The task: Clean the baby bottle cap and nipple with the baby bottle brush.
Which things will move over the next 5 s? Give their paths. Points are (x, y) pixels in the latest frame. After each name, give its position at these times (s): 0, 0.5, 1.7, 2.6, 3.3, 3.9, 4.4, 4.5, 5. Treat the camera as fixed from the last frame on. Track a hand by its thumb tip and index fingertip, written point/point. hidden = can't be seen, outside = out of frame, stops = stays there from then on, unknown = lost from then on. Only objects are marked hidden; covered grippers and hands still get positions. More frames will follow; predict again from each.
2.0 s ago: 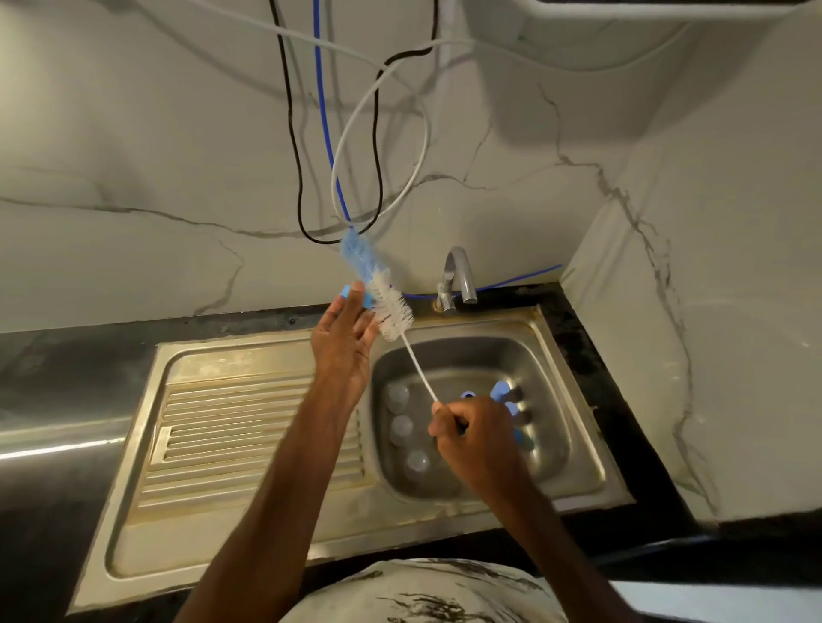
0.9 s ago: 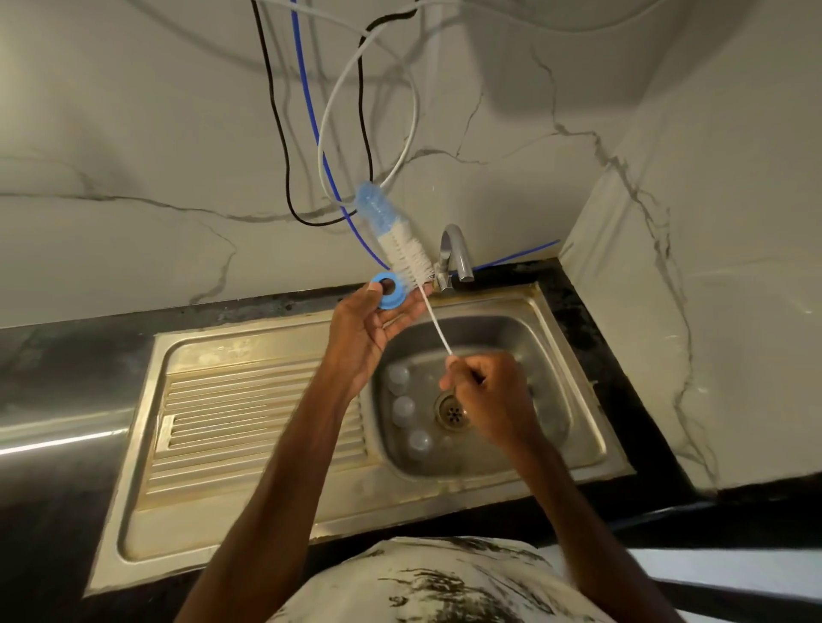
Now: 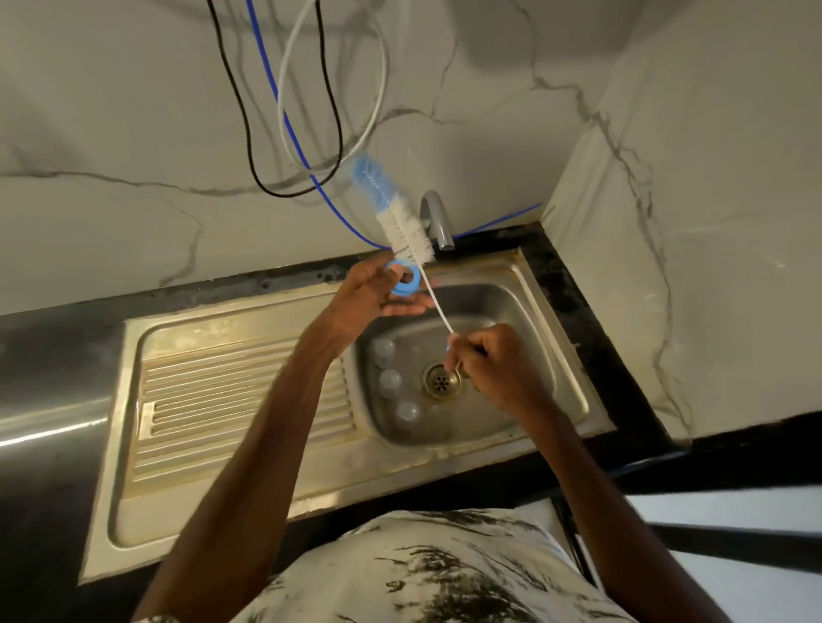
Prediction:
blue and white bottle brush: (410, 240) (475, 285) (523, 305) (519, 313) (527, 313) (530, 291) (492, 219) (467, 213) (358, 237)
light blue bottle screw ring: (403, 277) (460, 303) (479, 381) (475, 392) hidden hidden (475, 399) stops
translucent blue bottle cap: (503, 379) (503, 379) (503, 379) (503, 379) (503, 379) (499, 365) (419, 298) (397, 277) (304, 195)
left hand: (400, 264)/(418, 267) (470, 311)/(474, 298) (489, 391)/(471, 382) (476, 407)/(473, 390) (505, 390)/(498, 364) (499, 381)/(495, 363) (415, 296)/(421, 294) (387, 273)/(404, 273) (284, 172)/(322, 182)
right hand: (457, 335)/(453, 368) (517, 374)/(513, 402) (533, 360)/(522, 376) (529, 366)/(519, 381) (538, 367)/(527, 382) (543, 358)/(532, 378) (507, 325)/(488, 348) (484, 328)/(468, 355) (419, 354)/(402, 383)

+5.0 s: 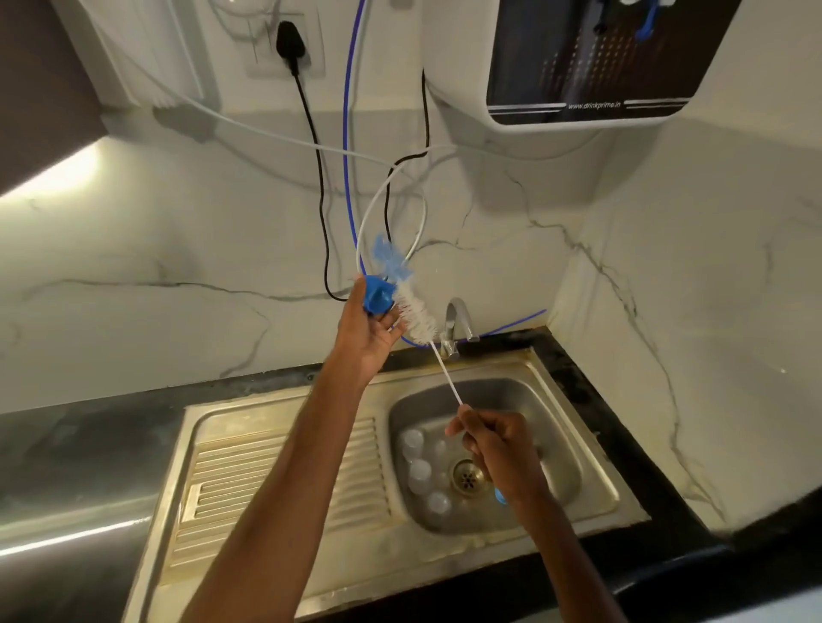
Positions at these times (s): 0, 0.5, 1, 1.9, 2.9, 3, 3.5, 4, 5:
blue and white bottle brush: (419, 320) (406, 304) (427, 380) (458, 382) (435, 365) (432, 366) (436, 368) (437, 364) (434, 358)
translucent blue bottle cap: (378, 294) (379, 288) (351, 328) (407, 330) (389, 323) (389, 321) (392, 321) (388, 322) (386, 315)
left hand: (367, 279)/(388, 287) (367, 274)/(390, 280) (351, 315)/(370, 321) (403, 317)/(421, 329) (389, 315)/(407, 327) (388, 312)/(407, 326) (392, 313)/(401, 325) (389, 310)/(397, 325) (380, 306)/(401, 317)
right hand: (465, 407)/(452, 433) (459, 390)/(450, 410) (485, 446)/(487, 480) (514, 446)/(528, 483) (516, 421)/(517, 450) (508, 425)/(504, 457) (496, 425)/(495, 459) (497, 427)/(494, 453) (521, 416)/(514, 441)

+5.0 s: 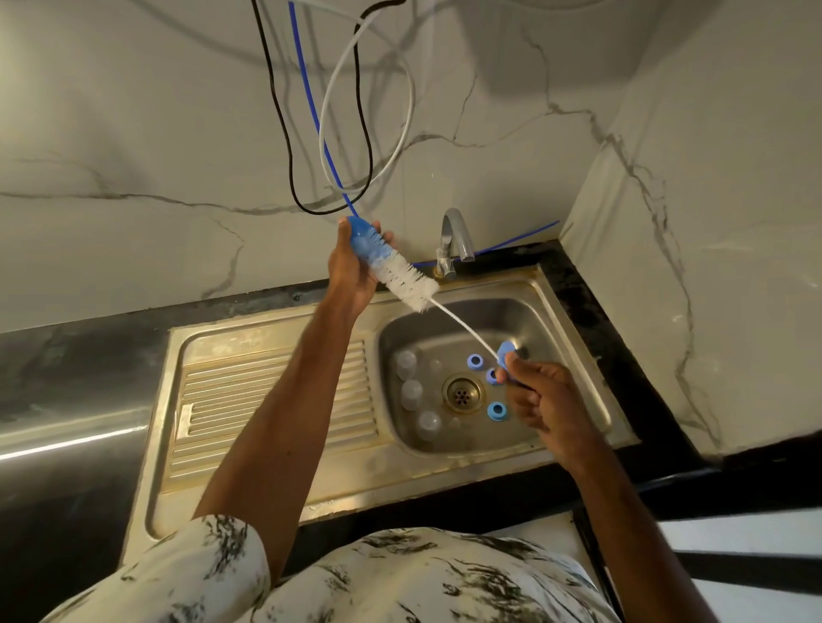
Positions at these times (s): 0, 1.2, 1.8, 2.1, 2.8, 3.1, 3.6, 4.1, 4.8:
blue and white bottle brush: (412, 288) (435, 293) (446, 288) (449, 292) (474, 289) (459, 270) (447, 257) (438, 289) (440, 289)
translucent blue bottle cap: (361, 234) (383, 243) (387, 243) (392, 248) (372, 261) (432, 279) (434, 279) (405, 283) (406, 284)
left hand: (355, 222)/(382, 235) (383, 230)/(395, 242) (398, 235)/(403, 252) (404, 241)/(409, 258) (376, 252)/(380, 263) (427, 273)/(440, 278) (429, 273)/(441, 276) (406, 272)/(415, 272) (398, 273)/(413, 281)
right hand: (509, 355)/(498, 382) (504, 365)/(501, 372) (514, 360)/(517, 356) (517, 361)/(515, 369) (539, 368)/(522, 395) (510, 351)/(494, 374) (500, 348)/(494, 380) (494, 378)/(491, 413) (492, 379)/(492, 415)

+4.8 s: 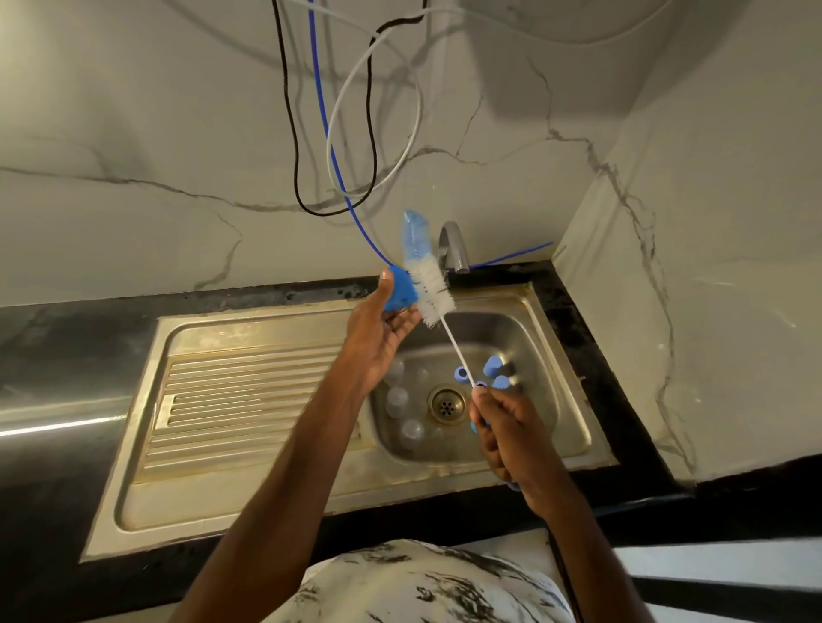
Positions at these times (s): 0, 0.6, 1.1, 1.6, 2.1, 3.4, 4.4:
blue and white bottle brush: (433, 295) (430, 270) (428, 299) (427, 273) (429, 305) (436, 282) (431, 287)
translucent blue bottle cap: (399, 289) (413, 298) (401, 302) (422, 311) (401, 295) (417, 305) (412, 315)
left hand: (393, 277)/(406, 287) (418, 287)/(426, 295) (406, 301)/(411, 295) (425, 298)/(432, 303) (394, 281)/(405, 292) (400, 297)/(428, 299) (412, 302)/(419, 291)
right hand: (477, 386)/(475, 422) (474, 373)/(471, 411) (471, 394)/(466, 429) (475, 370)/(473, 405) (473, 400)/(471, 437) (475, 381)/(473, 415) (482, 380)/(477, 411)

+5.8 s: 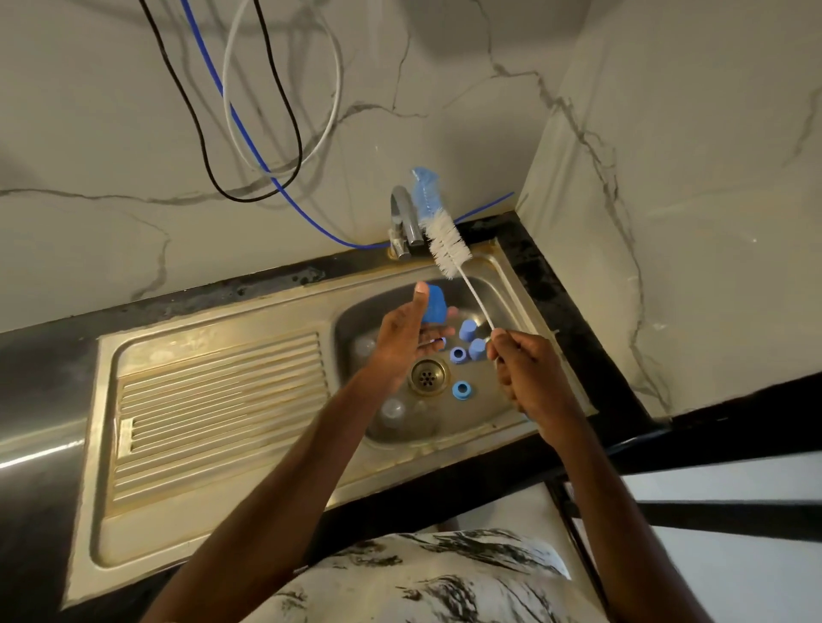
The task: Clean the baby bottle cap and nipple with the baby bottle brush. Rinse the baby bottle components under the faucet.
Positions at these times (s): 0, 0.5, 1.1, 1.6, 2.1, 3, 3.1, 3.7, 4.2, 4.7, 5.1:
blue and white bottle brush: (448, 249) (520, 245) (525, 261) (516, 241) (371, 204) (343, 272) (346, 267) (345, 252) (360, 242) stops
translucent blue bottle cap: (433, 306) (483, 363) (492, 383) stops
left hand: (425, 287)/(442, 306) (494, 374)/(483, 356) (495, 390)/(484, 367) (482, 379)/(479, 357) (338, 336)/(338, 328) (331, 308)/(329, 280) (334, 306)/(329, 279) (346, 301)/(331, 277) (343, 304)/(340, 267) (350, 298)/(346, 271) (343, 336)/(350, 310)
right hand: (497, 329)/(490, 359) (544, 335)/(537, 357) (546, 350)/(540, 367) (532, 332)/(520, 344) (461, 298)/(446, 290) (431, 284)/(417, 284) (435, 281)/(420, 281) unknown

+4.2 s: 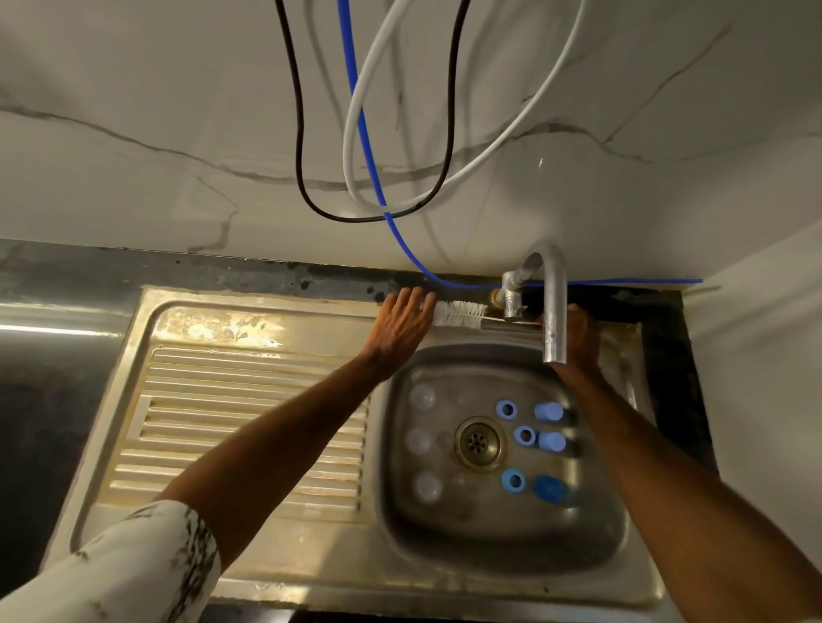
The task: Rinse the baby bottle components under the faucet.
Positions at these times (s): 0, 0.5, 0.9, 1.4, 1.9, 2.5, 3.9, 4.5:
clear baby bottle: (424, 397) (424, 397) (424, 397) (416, 397) (486, 397) (522, 407) (526, 375) (498, 392)
left hand: (415, 344)/(427, 301) (425, 343)/(432, 309) (402, 393)/(421, 364) (404, 412)/(409, 393) (437, 376)/(449, 353) (486, 352)/(513, 336) (501, 329)/(513, 314) (499, 327)/(509, 317)
right hand: (556, 330)/(563, 317) (541, 338)/(547, 325) (481, 420)/(478, 405) (408, 398)/(427, 366) (501, 415)/(497, 412) (513, 419)/(517, 400) (504, 386)/(533, 356) (490, 376)/(496, 372)

